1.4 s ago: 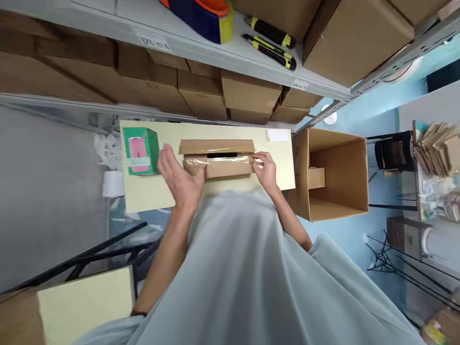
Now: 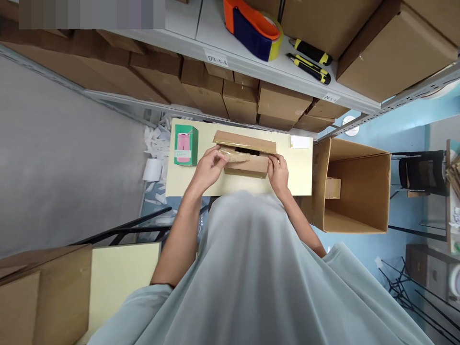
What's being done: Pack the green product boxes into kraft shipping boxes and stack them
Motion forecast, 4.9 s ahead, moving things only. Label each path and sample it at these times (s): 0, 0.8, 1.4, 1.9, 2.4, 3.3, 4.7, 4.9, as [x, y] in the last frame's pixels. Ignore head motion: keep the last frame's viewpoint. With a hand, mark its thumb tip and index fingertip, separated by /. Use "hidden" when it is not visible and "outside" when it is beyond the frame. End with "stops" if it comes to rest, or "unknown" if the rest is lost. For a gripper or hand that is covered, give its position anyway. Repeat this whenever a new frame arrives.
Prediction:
small kraft shipping box: [245, 154] [248, 164] [250, 162] [247, 165] [243, 165] stops
strip of old packing tape: [236, 156] [198, 160] [29, 116] hidden hidden hidden hidden hidden
left hand: [227, 158]/[224, 161] [173, 157]/[168, 161] [50, 134]/[42, 135] unknown
right hand: [271, 161]/[266, 158] [273, 166]/[276, 170] [271, 163]/[276, 166] [267, 165]/[273, 170] [267, 165]/[272, 169] [270, 163]/[269, 161] [266, 163]/[268, 158] [244, 160]/[243, 156]

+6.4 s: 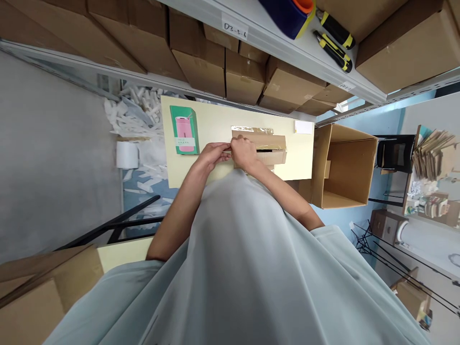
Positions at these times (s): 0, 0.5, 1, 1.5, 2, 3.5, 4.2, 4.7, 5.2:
small kraft shipping box: [259, 149] [259, 149] [259, 149] [256, 151] [256, 151] [259, 160] stops
orange and blue tape dispenser: [289, 15] [289, 15] [289, 15] [289, 15] [289, 15] [271, 119] [256, 147] [254, 156] [258, 170]
left hand: [233, 145]/[231, 148] [232, 146]/[231, 148] [234, 146]/[234, 148] [239, 150]/[233, 140] [240, 153]/[243, 147] [262, 142]/[262, 136] [225, 151]/[227, 120] [227, 156]/[233, 161] [233, 156]/[232, 160]
right hand: [234, 150]/[232, 146] [234, 150]/[232, 147] [234, 147]/[235, 148] [258, 145]/[255, 142] [275, 153]/[277, 145] [266, 137]/[260, 122] [254, 169]/[250, 162] [258, 175]/[260, 166] [256, 178]/[268, 179]

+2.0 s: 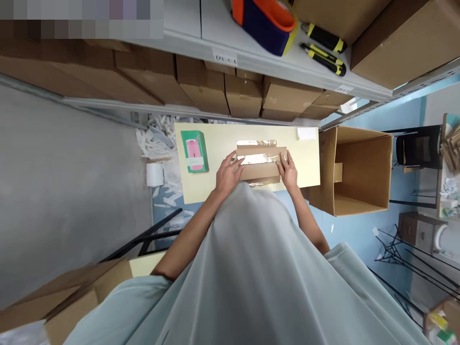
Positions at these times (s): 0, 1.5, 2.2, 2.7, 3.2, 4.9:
small kraft shipping box: [259, 163] [256, 176] [256, 176] [256, 176] [256, 176] [258, 161]
orange and blue tape dispenser: [264, 25] [263, 136] [239, 173] [242, 178] [254, 185] hidden
left hand: [243, 167]/[246, 161] [255, 159]/[255, 154] [202, 183]/[199, 155] [213, 182]/[222, 185] [231, 175]/[233, 177] [240, 159]/[240, 159]
right hand: [278, 163]/[279, 155] [258, 155]/[253, 140] [247, 189]/[244, 180] [255, 192]/[257, 182] [255, 193]/[269, 193] unknown

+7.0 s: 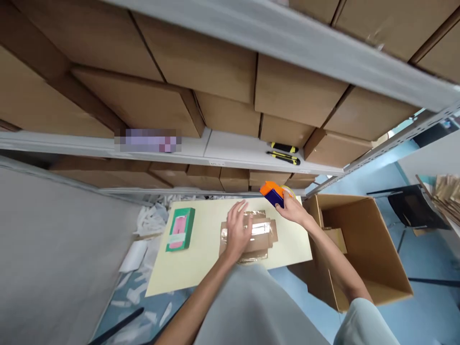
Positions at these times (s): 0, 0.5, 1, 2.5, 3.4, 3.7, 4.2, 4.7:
small kraft shipping box: [252, 236] [247, 237] [247, 237] [239, 236] [238, 238] [239, 217] [239, 232] [236, 228]
orange and blue tape dispenser: [275, 195] [234, 145] [238, 153] stops
left hand: [249, 216]/[249, 203] [240, 172]/[241, 154] [217, 240]/[210, 229] [223, 233]/[215, 228] [222, 234]/[220, 237] [213, 245]/[213, 234] [211, 236]/[215, 237] [198, 235]/[208, 227]
right hand: [277, 204]/[279, 195] [240, 154]/[241, 149] [266, 206]/[269, 191] [259, 227]/[264, 221] [258, 226]/[260, 225] [260, 237]/[265, 224] [262, 235]/[265, 232] [267, 228]/[261, 227]

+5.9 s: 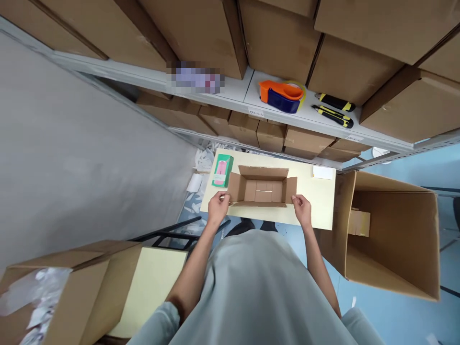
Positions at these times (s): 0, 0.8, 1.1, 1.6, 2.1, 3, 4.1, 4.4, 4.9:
small kraft shipping box: [263, 189] [159, 279] [96, 342] outside outside outside stops
crumpled paper ball: hidden hidden hidden hidden hidden hidden hidden [87, 279] [152, 267]
left hand: [228, 194]/[230, 195] [119, 332]/[128, 319] outside outside outside outside outside outside outside
right hand: [293, 196]/[292, 201] [189, 264]/[209, 253] [108, 314]/[141, 289] [87, 311]/[110, 294] outside outside outside outside [67, 344]/[62, 344]

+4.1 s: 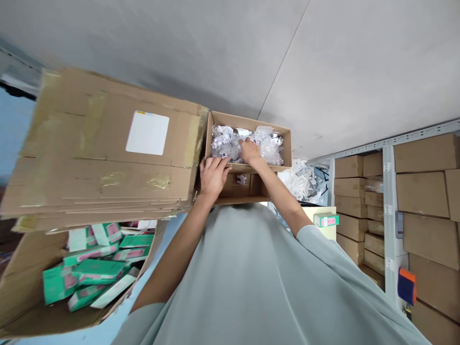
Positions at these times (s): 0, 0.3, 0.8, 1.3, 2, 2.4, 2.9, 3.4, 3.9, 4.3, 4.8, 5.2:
small kraft shipping box: [241, 186] [242, 186] [242, 184] [244, 184] [245, 184] [240, 187] [246, 188] [246, 194] [291, 242] [318, 284] [335, 284] [337, 278]
crumpled paper ball: hidden [251, 145] [257, 184] stops
crumpled paper ball: hidden hidden hidden hidden [247, 131] [242, 180] [277, 225] stops
left hand: [231, 167]/[232, 158] [231, 166]/[232, 158] [230, 167]/[231, 157] [230, 166]/[230, 158] [230, 166]/[231, 157] [231, 167]/[230, 158] [231, 172]/[229, 156] [219, 202]/[217, 202] [273, 229]/[269, 232] [309, 266]/[302, 263] [328, 262]/[322, 258] [330, 257]/[324, 253]
right hand: [240, 153]/[241, 143] [250, 149]/[248, 143] [259, 185]/[254, 179] [245, 136]/[244, 128] [252, 130]/[251, 132] [248, 181]/[247, 181] [276, 190]/[277, 189] [275, 204]/[273, 205] [304, 274]/[299, 276] [321, 318]/[312, 320] [339, 318]/[332, 318] [345, 311]/[335, 310]

